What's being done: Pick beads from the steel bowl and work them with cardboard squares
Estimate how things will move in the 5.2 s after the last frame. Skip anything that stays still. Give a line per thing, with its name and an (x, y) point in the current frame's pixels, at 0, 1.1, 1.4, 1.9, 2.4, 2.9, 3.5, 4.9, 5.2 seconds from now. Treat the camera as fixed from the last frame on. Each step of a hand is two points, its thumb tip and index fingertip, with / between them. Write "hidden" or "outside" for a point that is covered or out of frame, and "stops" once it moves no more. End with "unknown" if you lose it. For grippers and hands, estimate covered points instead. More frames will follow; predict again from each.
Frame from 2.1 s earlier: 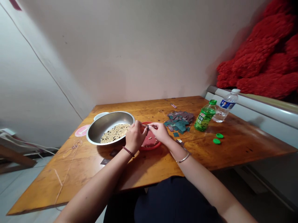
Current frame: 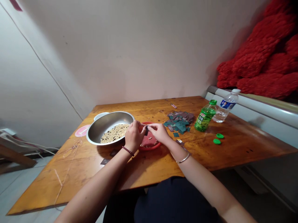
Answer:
small dark cardboard square: (146, 130) (146, 131) (146, 131) (146, 129) (147, 130) (148, 130) (149, 129) (152, 125) (150, 129)
right hand: (148, 127)/(145, 127) (148, 128)/(145, 128) (148, 128)/(145, 128) (149, 126)/(146, 126) (149, 126)/(147, 126) (150, 126)/(147, 127) (150, 125)/(147, 127) (154, 122)/(152, 122) (151, 124)/(148, 125)

